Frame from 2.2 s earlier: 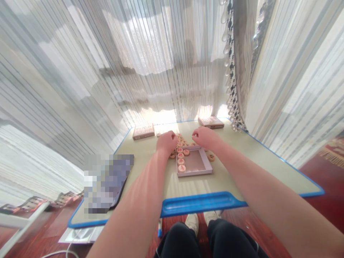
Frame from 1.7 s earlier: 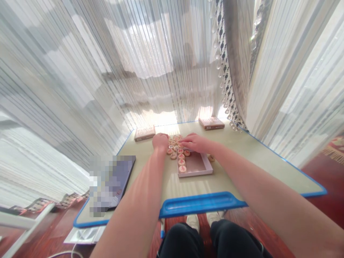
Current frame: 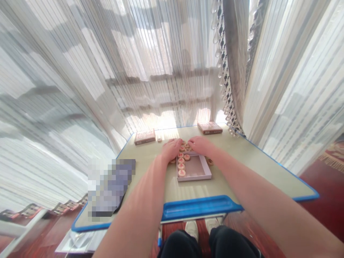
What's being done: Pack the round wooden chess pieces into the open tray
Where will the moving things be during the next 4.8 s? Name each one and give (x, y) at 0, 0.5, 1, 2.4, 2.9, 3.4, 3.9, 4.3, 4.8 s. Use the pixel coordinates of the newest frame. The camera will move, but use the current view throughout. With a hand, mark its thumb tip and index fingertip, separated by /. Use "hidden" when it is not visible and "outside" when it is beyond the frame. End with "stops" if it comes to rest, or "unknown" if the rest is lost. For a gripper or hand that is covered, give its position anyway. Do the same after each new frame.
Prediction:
left hand: (181, 142)/(183, 142) (176, 140)/(178, 145) (175, 145)/(179, 141) stops
right hand: (189, 142)/(190, 146) (189, 142)/(189, 145) (192, 139)/(192, 142) (190, 141)/(189, 143) (185, 146)/(185, 149) (183, 146)/(182, 149) (185, 143)/(182, 144) (187, 142)/(184, 140) (186, 141)/(184, 140)

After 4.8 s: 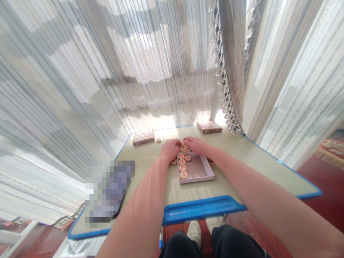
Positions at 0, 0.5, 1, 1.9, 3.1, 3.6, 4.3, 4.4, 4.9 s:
left hand: (176, 146)/(181, 145) (178, 145)/(179, 139) (183, 141)/(181, 136) (184, 139)/(183, 142) (181, 140)/(180, 141) (182, 140)/(181, 143) stops
right hand: (185, 140)/(183, 139) (186, 138)/(183, 138) (186, 144)/(183, 139) (184, 142)/(184, 138) (187, 161)/(188, 156) (189, 160)/(186, 154) (189, 161)/(183, 152) (189, 161)/(184, 152) (190, 160)/(185, 154)

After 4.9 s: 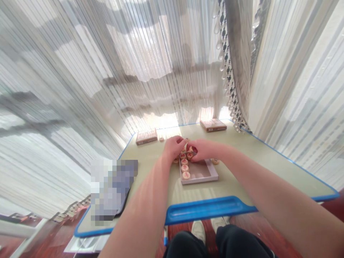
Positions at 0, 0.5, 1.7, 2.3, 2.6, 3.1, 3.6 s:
open shallow tray: (198, 169) (198, 169) (198, 169) (198, 169) (198, 169) (198, 166) (196, 161)
left hand: (186, 140)/(184, 144) (186, 140)/(185, 144) (182, 139)/(183, 144) (181, 139)/(183, 144) (181, 140)/(182, 143) (176, 137)/(179, 137) (173, 140)/(173, 140)
right hand: (194, 160)/(188, 153) (196, 156)/(190, 151) (186, 157)/(184, 157) (187, 155)/(185, 155) (194, 152)/(192, 152) (195, 151)/(193, 151) (193, 145)/(192, 146)

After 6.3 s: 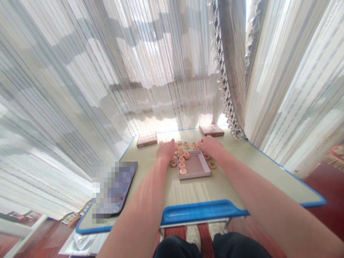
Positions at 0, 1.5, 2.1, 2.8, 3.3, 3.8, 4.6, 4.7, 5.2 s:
round wooden chess piece: hidden (188, 142) (190, 159) (188, 161) stops
left hand: (174, 143)/(175, 145) (186, 141)/(185, 137) (167, 144)/(170, 149) (171, 151)/(175, 150) (170, 152)/(175, 151) (170, 152)/(174, 153) (169, 156)/(174, 158) (170, 158)/(175, 159) (172, 153)/(174, 153)
right hand: (200, 141)/(201, 144) (188, 145)/(186, 142) (192, 164)/(192, 164) (189, 163)/(188, 162) (189, 162)/(187, 162) (193, 157)/(191, 157) (195, 153)/(193, 156) (194, 154)/(193, 156) (198, 147)/(194, 146)

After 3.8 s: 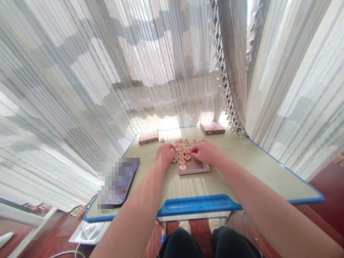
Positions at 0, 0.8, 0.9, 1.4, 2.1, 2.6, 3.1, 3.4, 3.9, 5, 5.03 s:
left hand: (171, 149)/(175, 151) (170, 153)/(175, 155) (170, 155)/(176, 156) (172, 150)/(175, 150) (174, 153)/(174, 151) (185, 148)/(182, 143) (177, 144)/(178, 143) (177, 148)/(179, 148) (177, 147)/(178, 151) (179, 143)/(178, 154) (179, 143)/(178, 154)
right hand: (192, 154)/(191, 155) (195, 151)/(193, 153) (194, 151)/(193, 154) (198, 145)/(194, 143) (199, 144)/(195, 145) (188, 150)/(184, 145) (188, 152)/(187, 149) (188, 159)/(186, 155) (188, 158)/(186, 154) (187, 158)/(188, 156) (188, 158)/(188, 156)

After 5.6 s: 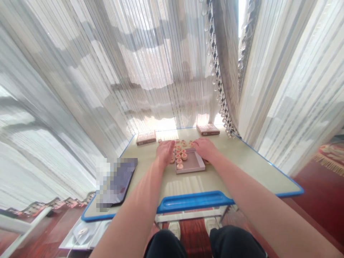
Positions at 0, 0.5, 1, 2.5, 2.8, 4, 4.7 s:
round wooden chess piece: hidden hidden hidden hidden (195, 158) (188, 162) (186, 161)
right hand: (195, 142)/(193, 145) (189, 146)/(187, 151) (188, 146)/(187, 148) (189, 147)/(188, 151) (192, 156)/(190, 152) (190, 161)/(191, 159) (189, 162)/(191, 160)

